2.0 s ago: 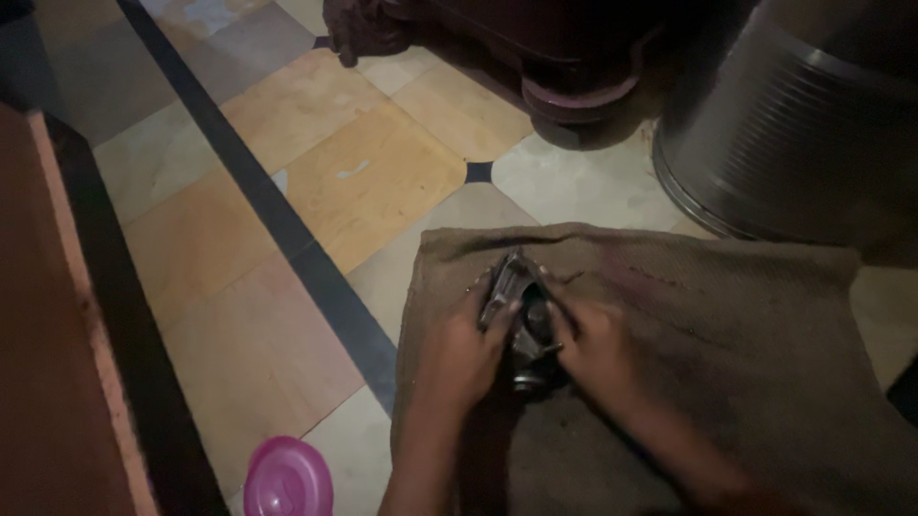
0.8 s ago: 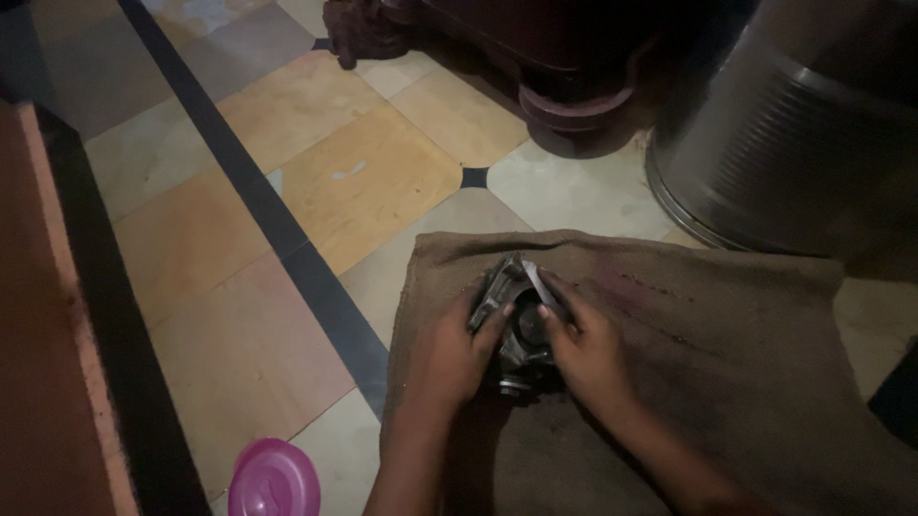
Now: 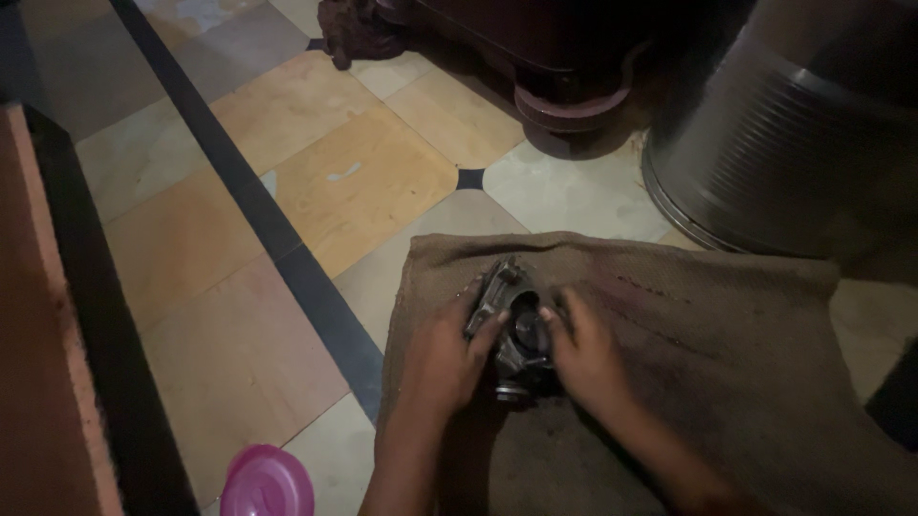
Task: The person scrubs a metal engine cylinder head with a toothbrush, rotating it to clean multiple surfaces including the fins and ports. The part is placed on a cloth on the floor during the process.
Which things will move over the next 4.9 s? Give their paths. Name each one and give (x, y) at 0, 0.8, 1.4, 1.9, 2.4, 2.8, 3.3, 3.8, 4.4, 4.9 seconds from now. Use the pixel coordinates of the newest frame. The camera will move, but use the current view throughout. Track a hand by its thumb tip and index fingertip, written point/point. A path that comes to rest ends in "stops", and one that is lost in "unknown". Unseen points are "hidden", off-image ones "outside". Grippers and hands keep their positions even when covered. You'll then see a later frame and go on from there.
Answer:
metal engine cylinder head: (514, 330) (550, 328) (516, 302) (545, 328) (561, 333) (580, 329) stops
left hand: (505, 313)/(474, 285) (553, 366)/(496, 246) (525, 330)/(498, 306) (520, 320)/(469, 317) (603, 348)/(507, 274) (592, 340)/(509, 261) (596, 340)/(512, 254) (593, 353)/(516, 258) (597, 348)/(520, 256) (594, 340)/(520, 245)
right hand: (547, 311)/(562, 287) (570, 335)/(568, 301) (573, 310)/(587, 275) (619, 339)/(630, 305) (654, 368)/(660, 338) (622, 351)/(636, 321) (679, 375)/(685, 350) (678, 381)/(683, 376) (680, 358)/(674, 367) (670, 355)/(678, 349)

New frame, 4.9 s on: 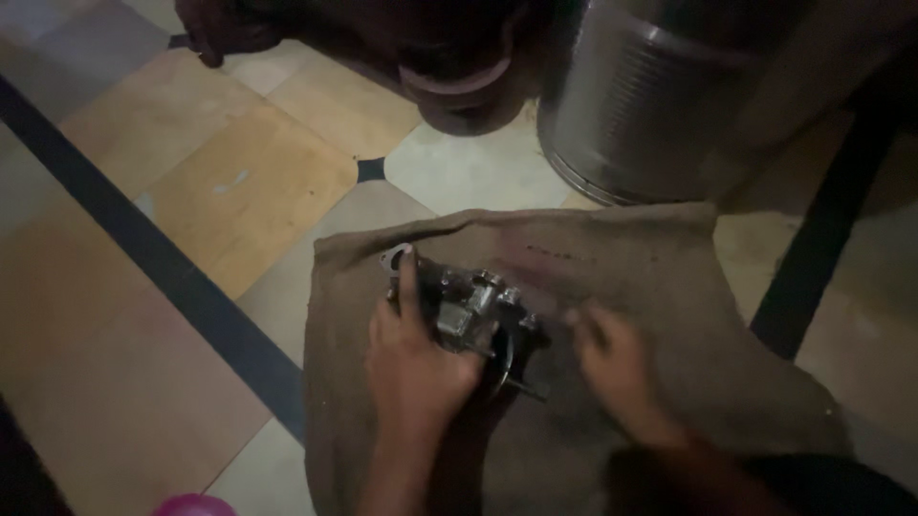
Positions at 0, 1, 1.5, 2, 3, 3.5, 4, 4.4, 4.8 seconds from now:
orange-handled knife: (582, 324) (610, 287) (538, 346) (561, 341) (618, 329) (627, 351) (617, 358) (615, 351) (615, 365)
left hand: (489, 323)/(399, 242) (484, 326)/(396, 242) (486, 324)/(398, 240) (487, 329)/(399, 243) (487, 327)/(400, 244) (495, 335)/(407, 247) (493, 333)/(406, 246) (497, 332)/(411, 246) (506, 339)/(433, 252)
right hand: (571, 322)/(580, 314) (597, 306)/(583, 318) (552, 351)/(542, 347) (605, 299)/(598, 309) (585, 338)/(577, 319) (557, 345)/(575, 348) (545, 349)/(559, 345) (561, 339)/(567, 334) (564, 344)/(574, 349)

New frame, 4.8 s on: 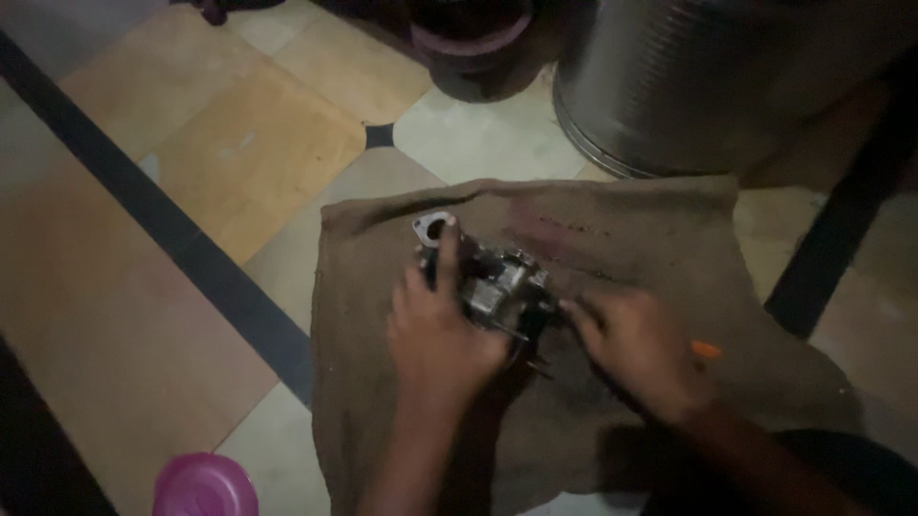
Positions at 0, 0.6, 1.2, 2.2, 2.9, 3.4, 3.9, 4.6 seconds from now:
metal engine cylinder head: (488, 288) (485, 286) (486, 282) (496, 282) (515, 234) outside (488, 267) (494, 284)
orange-handled knife: (634, 331) (614, 376) (634, 335) (644, 327) (663, 339) stops
left hand: (520, 304)/(448, 213) (512, 296)/(436, 209) (518, 303)/(438, 210) (520, 304)/(449, 211) (541, 236)/(473, 141) (549, 218)/(467, 109) (510, 270)/(433, 181) (521, 286)/(450, 196)
right hand: (578, 313)/(588, 318) (554, 348)/(585, 354) (571, 314)/(583, 307) (640, 295)/(657, 278) (636, 311)/(649, 281) (693, 204)/(711, 183) (847, 410)/(865, 366) (837, 430)/(857, 388)

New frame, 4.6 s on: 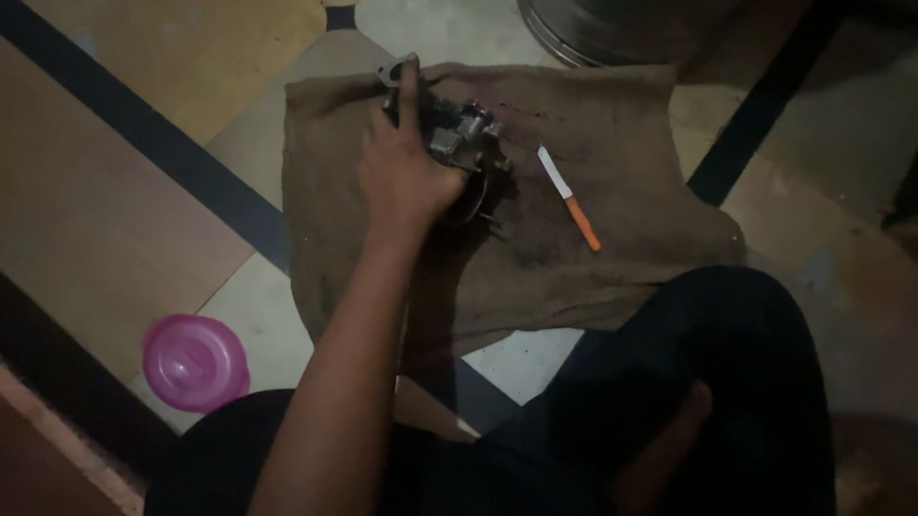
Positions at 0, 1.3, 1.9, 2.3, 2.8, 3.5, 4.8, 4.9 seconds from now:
metal engine cylinder head: (453, 143) (438, 131) (435, 130) (439, 132) (430, 130) (430, 133) (443, 136) (459, 141)
orange-handled knife: (569, 199) (528, 140) (554, 124) (554, 127) (553, 130) (553, 116) (590, 167) (592, 178)
left hand: (479, 148)/(408, 56) (460, 138)/(381, 49) (452, 140)/(376, 43) (451, 140)/(371, 46) (447, 136)/(354, 46) (453, 136)/(358, 45) (477, 146)/(402, 65) (487, 179)/(448, 88)
right hand: (720, 243)/(745, 215) (521, 147)/(527, 128) (525, 147)/(528, 143) (499, 205)/(501, 192) (545, 147)/(545, 140) (526, 140)/(531, 146) (540, 172)/(546, 167) (548, 183)/(561, 186)

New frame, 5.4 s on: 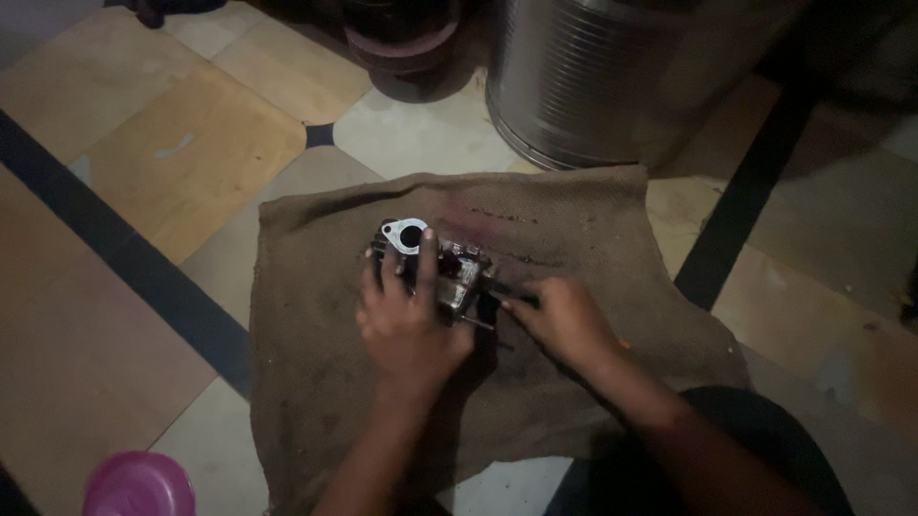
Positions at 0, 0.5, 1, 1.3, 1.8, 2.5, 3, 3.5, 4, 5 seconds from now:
orange-handled knife: (536, 302) (530, 298) (530, 291) (528, 295) (535, 294) (528, 293) (523, 292) (560, 312) (558, 317) (554, 307)
right hand: (508, 306)/(519, 300) (508, 302)/(519, 305) (511, 297)/(526, 291) (513, 299)/(523, 290) (511, 286)/(522, 286) (510, 309)/(516, 298) (508, 304)/(525, 302) stops

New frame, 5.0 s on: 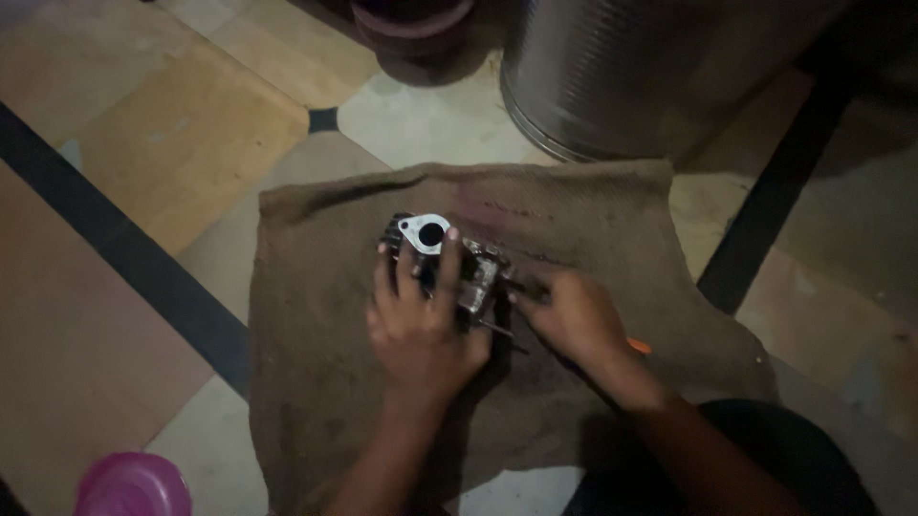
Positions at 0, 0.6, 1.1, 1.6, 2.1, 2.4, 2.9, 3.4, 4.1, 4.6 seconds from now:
orange-handled knife: (571, 312) (570, 315) (572, 315) (569, 319) (568, 318) (539, 290) (549, 279) (565, 260) (552, 281) (541, 287)
left hand: (485, 306)/(454, 232) (484, 317)/(452, 235) (482, 314)/(457, 231) (483, 313)/(455, 233) (492, 303)/(451, 232) (478, 309)/(454, 229) (477, 310)/(449, 231) (484, 322)/(445, 242) (475, 316)/(419, 233) (480, 314)/(424, 234)
right hand: (519, 306)/(533, 295) (514, 300)/(530, 290) (516, 304)/(534, 301) (515, 304)/(527, 290) (516, 303)/(530, 292) (517, 300)/(534, 297) (523, 289)/(531, 274) (542, 265)/(557, 269) (522, 289)/(530, 289) (539, 294)/(534, 282)

